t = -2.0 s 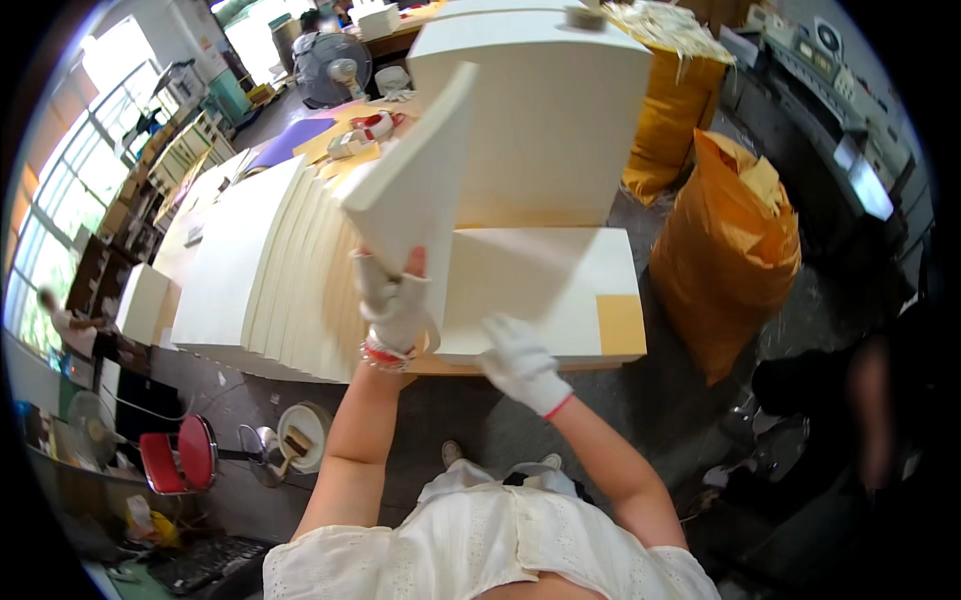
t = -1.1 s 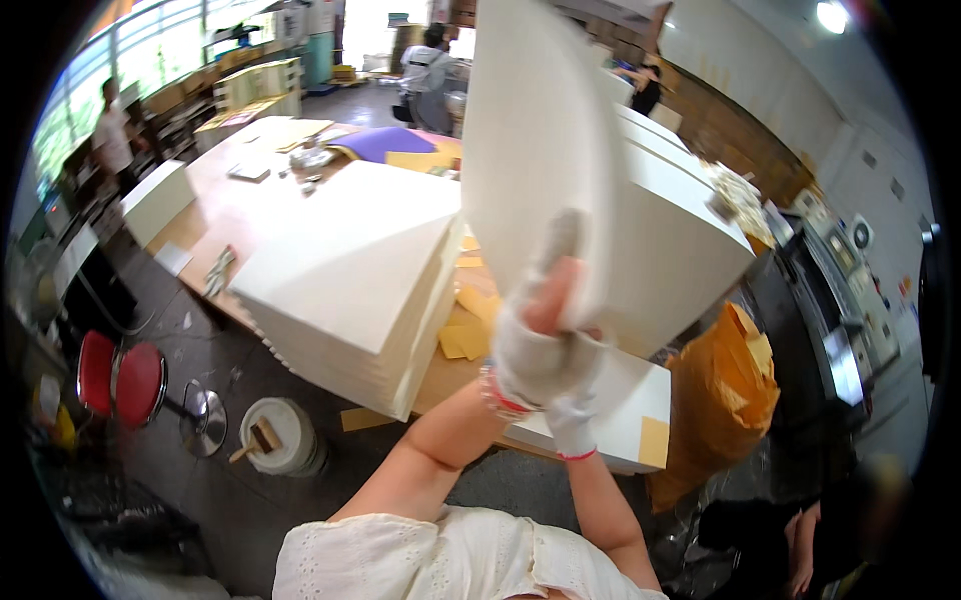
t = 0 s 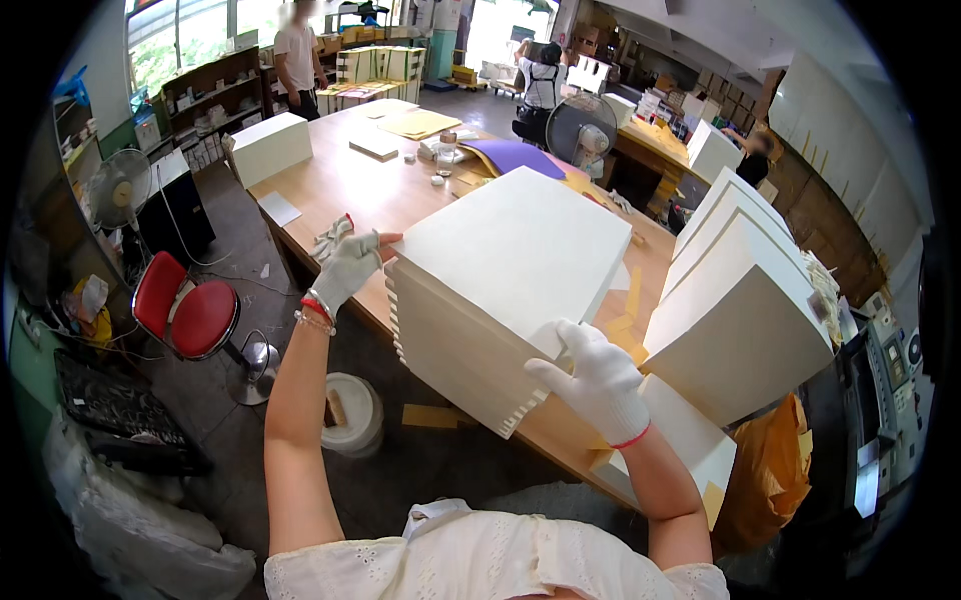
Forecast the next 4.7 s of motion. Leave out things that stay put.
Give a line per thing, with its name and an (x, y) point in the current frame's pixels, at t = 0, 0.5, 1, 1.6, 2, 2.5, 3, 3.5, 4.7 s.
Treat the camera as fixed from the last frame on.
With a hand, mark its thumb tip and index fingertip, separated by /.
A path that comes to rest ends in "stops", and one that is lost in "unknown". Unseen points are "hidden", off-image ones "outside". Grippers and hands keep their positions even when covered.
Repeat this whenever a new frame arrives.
batch of white paper sheets: (514, 252) (516, 254) (513, 255) (511, 256) (513, 255) (534, 246) (548, 240) stops
left hand: (381, 250)/(391, 233) (382, 260)/(398, 237) (374, 260)/(386, 249) (370, 261)/(384, 248) (366, 265)/(373, 249) (339, 241)/(336, 218) (665, 497)/(681, 488) (671, 497)/(689, 494) (671, 496)/(687, 494)
right hand: (538, 363)/(564, 329) (535, 363)/(559, 331) (535, 369)/(553, 337) (533, 369)/(554, 331) (529, 368)/(549, 346) (520, 393)/(540, 359) (604, 535)/(604, 522) (633, 558)/(635, 551) (635, 556)/(638, 547)

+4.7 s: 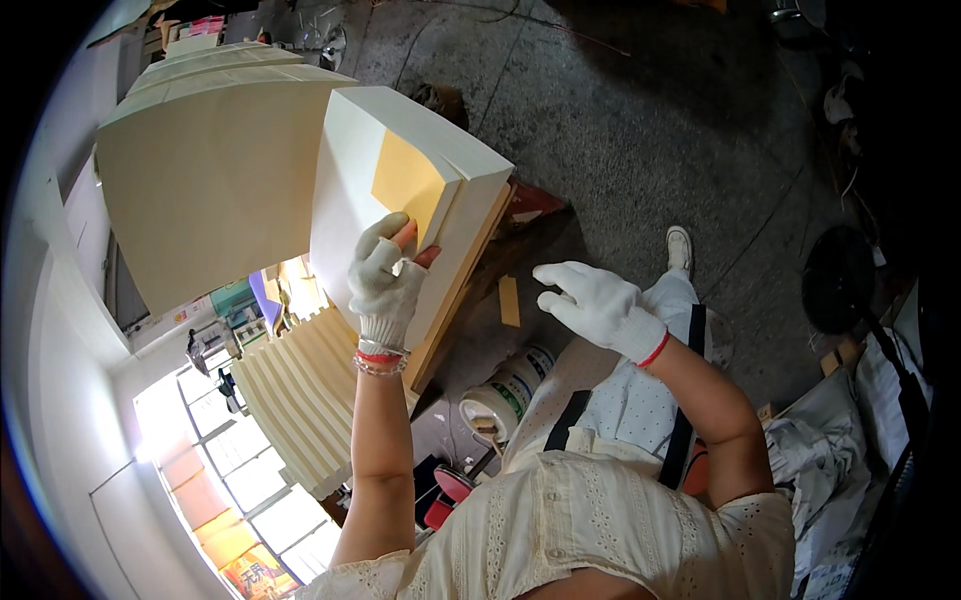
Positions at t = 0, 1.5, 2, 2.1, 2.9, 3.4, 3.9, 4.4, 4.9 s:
batch of white paper sheets: (372, 202) (372, 202) (371, 202) (370, 203) (357, 213) (251, 332) (262, 348) (225, 384) (155, 419)
yellow paper slip: (407, 183) (410, 182) (410, 180) (407, 180) (379, 178) hidden hidden hidden (135, 535)
left hand: (427, 251)/(414, 228) (431, 251)/(414, 226) (431, 253)/(413, 226) (427, 253)/(411, 226) (434, 249)/(392, 210) (262, 394)/(263, 400) (262, 412)/(263, 413) (222, 434)/(229, 434) (175, 524)/(165, 545)
right hand: (549, 298)/(543, 271) (551, 295)/(545, 266) (550, 290)/(545, 264) (547, 292)/(540, 264) (427, 265)/(417, 244) (396, 354)/(376, 335) (422, 345)/(398, 337) (431, 352)/(396, 334) (251, 410)/(256, 425)

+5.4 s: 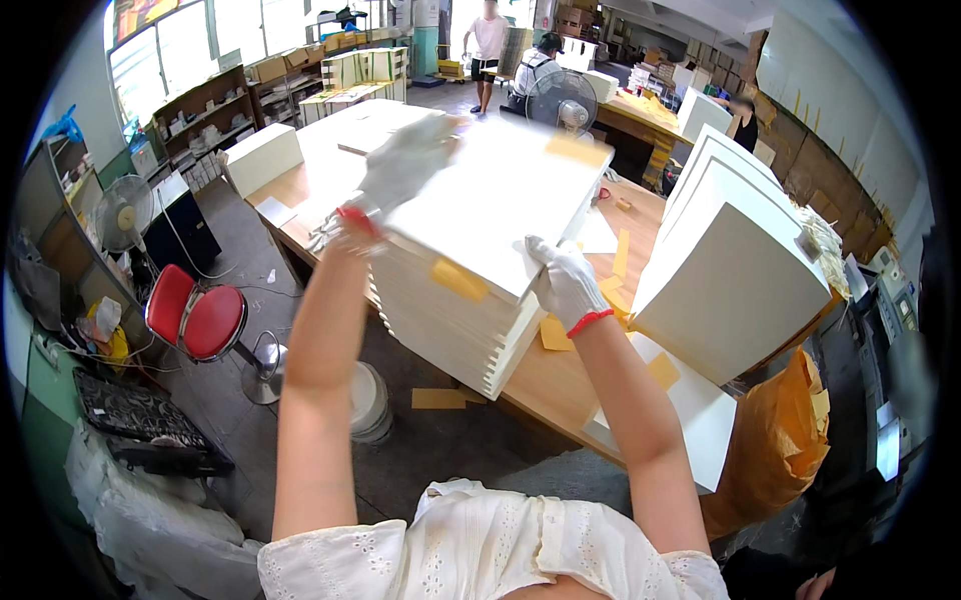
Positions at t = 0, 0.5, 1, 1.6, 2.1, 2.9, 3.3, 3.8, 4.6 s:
batch of white paper sheets: (493, 202) (469, 212) (475, 213) (508, 228) (471, 229) (465, 209) (460, 213) (472, 206) (485, 192)
yellow paper slip: (459, 279) (460, 287) (490, 410) hidden hidden hidden hidden hidden hidden
yellow paper slip: (577, 150) (544, 155) (553, 159) (545, 146) hidden hidden hidden hidden hidden
left hand: (448, 152)/(445, 127) (435, 306)/(418, 272) (443, 297)/(447, 255) (544, 147)/(537, 124) (463, 140)/(449, 151) (358, 242)/(365, 220) (352, 240)/(359, 219) (343, 237)/(344, 214) (666, 458)/(689, 450)
right hand: (527, 231)/(529, 226) (537, 251)/(546, 222) (531, 270)/(556, 239) (505, 282)/(541, 256) (515, 269)/(555, 258) (501, 314)/(525, 274) (494, 317)/(512, 280) (493, 334)/(511, 292) (608, 512)/(607, 504)

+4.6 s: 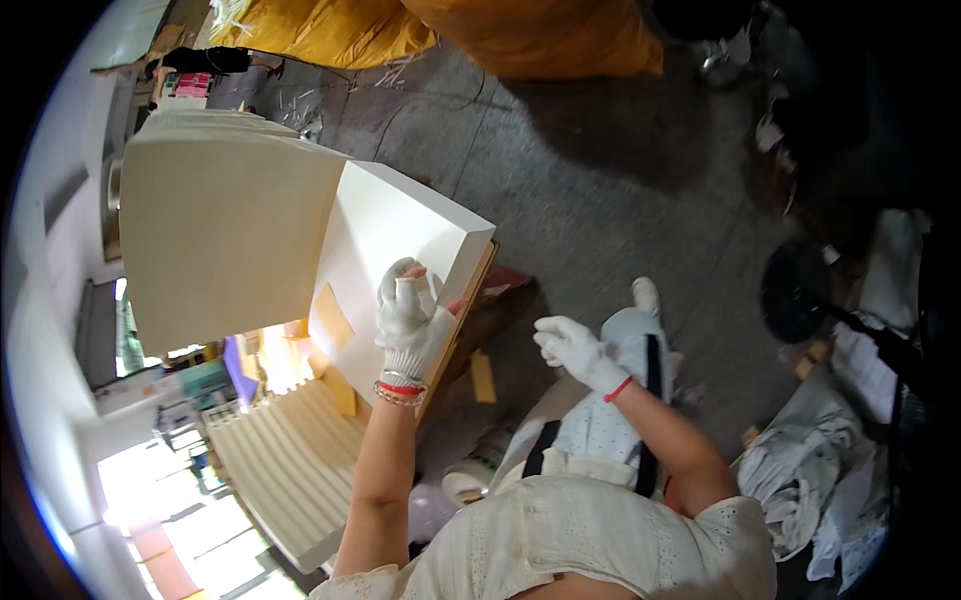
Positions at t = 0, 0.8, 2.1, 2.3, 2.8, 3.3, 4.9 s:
batch of white paper sheets: (393, 255) (383, 253) (363, 284) (356, 300) (256, 434) (230, 458) (275, 545)
left hand: (441, 297)/(420, 273) (439, 303)/(424, 271) (442, 292)/(417, 259) (419, 294)/(392, 269) (291, 454)/(286, 458) (237, 469)/(241, 472) (325, 553)/(315, 549)
right hand: (542, 337)/(536, 326) (509, 310)/(499, 296) (444, 307)/(438, 293) (440, 300)/(433, 276) (433, 396)/(400, 387) (442, 393)/(401, 381) (313, 549)/(290, 539)

